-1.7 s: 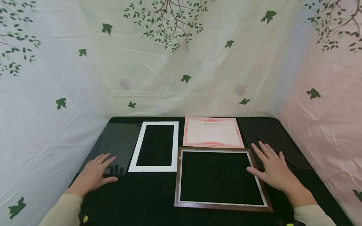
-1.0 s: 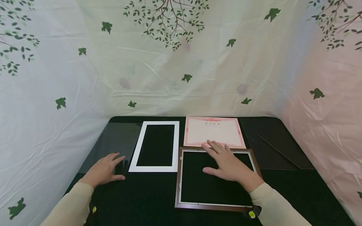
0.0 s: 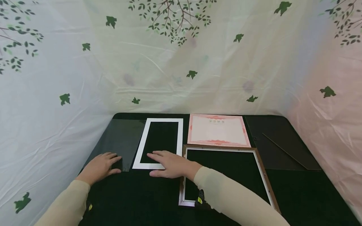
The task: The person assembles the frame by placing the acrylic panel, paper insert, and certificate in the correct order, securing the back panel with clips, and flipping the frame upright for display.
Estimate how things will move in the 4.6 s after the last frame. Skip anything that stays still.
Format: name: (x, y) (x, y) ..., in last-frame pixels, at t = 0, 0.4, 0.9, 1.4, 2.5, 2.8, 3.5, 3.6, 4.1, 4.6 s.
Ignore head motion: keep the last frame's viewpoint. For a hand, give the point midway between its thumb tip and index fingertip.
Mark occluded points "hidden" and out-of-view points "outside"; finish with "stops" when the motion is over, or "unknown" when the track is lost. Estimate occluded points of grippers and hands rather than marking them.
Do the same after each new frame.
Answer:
clear acrylic panel: (117, 143) (117, 142) (120, 144) (122, 145) (160, 138) (181, 139) (216, 158) (217, 160) (219, 164) (221, 169)
left hand: (121, 164) (122, 163) (130, 163) (131, 165) (135, 152) (139, 153) (170, 152) (174, 153) (185, 156) (187, 168)
right hand: (150, 164) (145, 161) (138, 155) (138, 156) (192, 130) (217, 127) (256, 134) (257, 135) (259, 140) (260, 143)

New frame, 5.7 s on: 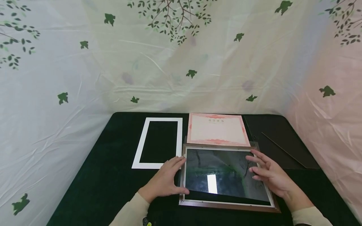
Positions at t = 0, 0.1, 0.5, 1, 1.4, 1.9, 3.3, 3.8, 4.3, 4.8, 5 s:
clear acrylic panel: (222, 169) (223, 170) (224, 173) (225, 176) (226, 177) (226, 177) (225, 176) stops
left hand: (189, 174) (190, 176) (191, 179) (193, 184) stops
right hand: (253, 158) (254, 158) (256, 161) (255, 163) (253, 164) (251, 167) (250, 171) (248, 171) (246, 166) (241, 166) (241, 167)

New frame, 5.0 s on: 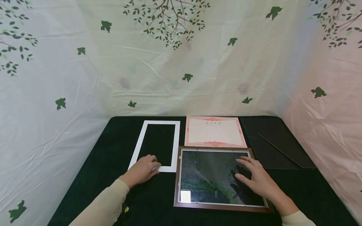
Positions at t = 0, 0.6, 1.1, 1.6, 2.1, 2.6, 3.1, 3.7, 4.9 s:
white paper mat insert: (157, 145) (157, 144) (166, 139) (176, 133) (179, 132) (196, 141) (202, 154) (204, 161) (208, 157)
left hand: (161, 169) (161, 167) (177, 166) (195, 163) (200, 163) (175, 141) (173, 136) (175, 142) (174, 147)
right hand: (236, 167) (232, 167) (218, 163) (205, 153) (212, 149) (232, 145) (240, 146) (243, 150) (237, 158)

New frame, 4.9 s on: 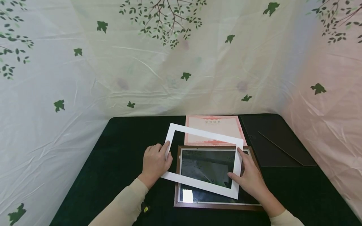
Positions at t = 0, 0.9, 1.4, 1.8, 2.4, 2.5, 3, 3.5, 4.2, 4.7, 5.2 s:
clear acrylic panel: (219, 176) (219, 176) (219, 176) (219, 176) (219, 176) (219, 176) (219, 176) (218, 176) (194, 175) stops
white paper mat insert: (204, 159) (215, 167) (216, 170) (217, 172) (219, 174) (219, 174) (219, 174) (218, 175) (194, 175) stops
brown wooden picture frame: (219, 176) (219, 176) (219, 176) (219, 176) (219, 176) (219, 176) (219, 176) (218, 176) (194, 176) stops
left hand: (170, 147) (185, 162) (186, 164) (187, 167) (190, 169) (190, 169) (190, 170) (191, 172) (170, 173) (168, 176) unknown
right hand: (234, 160) (246, 162) (245, 164) (245, 166) (247, 167) (247, 168) (246, 169) (245, 169) (222, 169) stops

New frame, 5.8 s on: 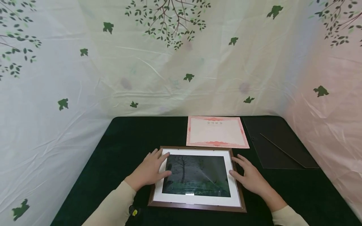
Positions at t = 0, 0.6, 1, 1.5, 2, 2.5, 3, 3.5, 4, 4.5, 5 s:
pink-bordered certificate: (216, 132) (216, 132) (216, 132) (214, 131) (214, 132) (214, 130) (215, 129) (213, 124) (209, 125) (204, 125) (196, 127)
left hand: (171, 162) (184, 136) (188, 137) (192, 138) (192, 140) (189, 144) (189, 140) (189, 139) (198, 134) (200, 124) (194, 128)
right hand: (231, 163) (243, 141) (241, 140) (238, 140) (239, 136) (239, 134) (240, 133) (237, 123) (224, 124) (207, 139) (195, 153)

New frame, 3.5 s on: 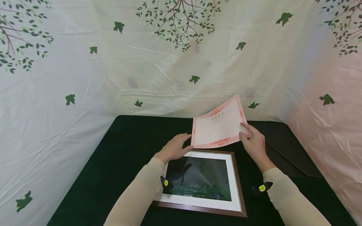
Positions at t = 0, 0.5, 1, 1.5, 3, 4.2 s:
pink-bordered certificate: (218, 127) (215, 128) (210, 127) (202, 129) (191, 130) (198, 132)
left hand: (193, 141) (203, 136) (206, 126) (200, 130) (179, 129) (163, 127)
right hand: (241, 127) (229, 127) (213, 141) (200, 155) (207, 119) (240, 117)

